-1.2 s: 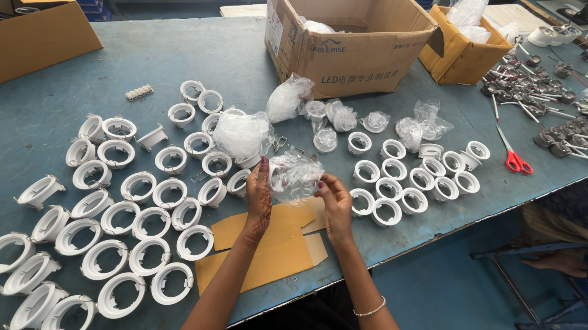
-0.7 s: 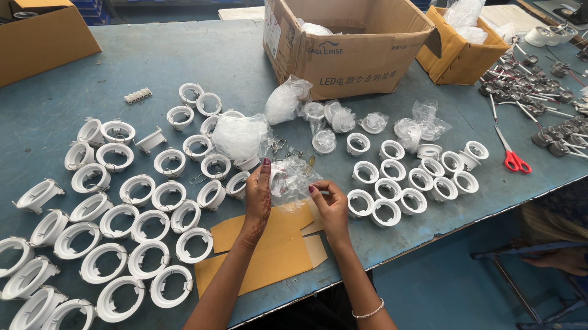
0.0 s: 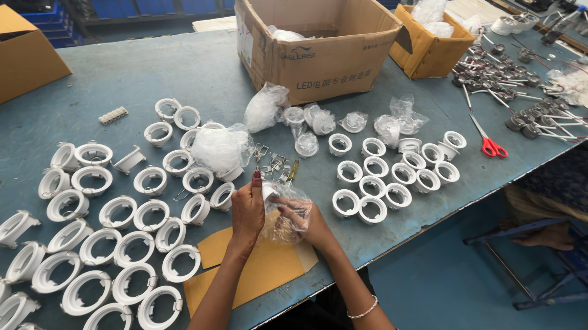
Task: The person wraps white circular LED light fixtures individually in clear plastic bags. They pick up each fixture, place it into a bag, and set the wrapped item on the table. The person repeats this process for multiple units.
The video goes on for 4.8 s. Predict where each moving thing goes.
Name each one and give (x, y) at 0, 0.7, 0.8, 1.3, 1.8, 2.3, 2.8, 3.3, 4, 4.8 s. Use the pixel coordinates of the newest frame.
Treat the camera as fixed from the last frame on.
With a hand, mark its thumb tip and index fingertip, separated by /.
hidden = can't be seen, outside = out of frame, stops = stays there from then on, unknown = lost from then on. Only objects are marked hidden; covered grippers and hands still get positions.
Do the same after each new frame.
white circular LED fixture: (272, 195) (285, 206) (291, 201) (303, 188) (308, 195) (315, 200) (309, 213) (323, 179) (371, 199) (371, 199)
clear plastic bag: (287, 215) (294, 225) (297, 224) (262, 188) (264, 199) (260, 213) (261, 214) (262, 215) hidden hidden
left hand: (256, 174)/(259, 199) (241, 175)/(252, 203) (234, 173)/(249, 198) (233, 172)/(243, 180) (244, 180)/(247, 178) (247, 189)/(241, 184) (248, 188)/(243, 180) (251, 187)/(246, 180) (304, 229)/(306, 227) (458, 254)/(449, 247)
right hand: (281, 209)/(275, 201) (296, 213)/(292, 195) (299, 211)/(295, 192) (298, 195)/(299, 188) (318, 201)/(313, 191) (319, 202)/(315, 191) (313, 217)/(312, 208) (327, 182)/(324, 170) (334, 286)/(336, 268) unknown

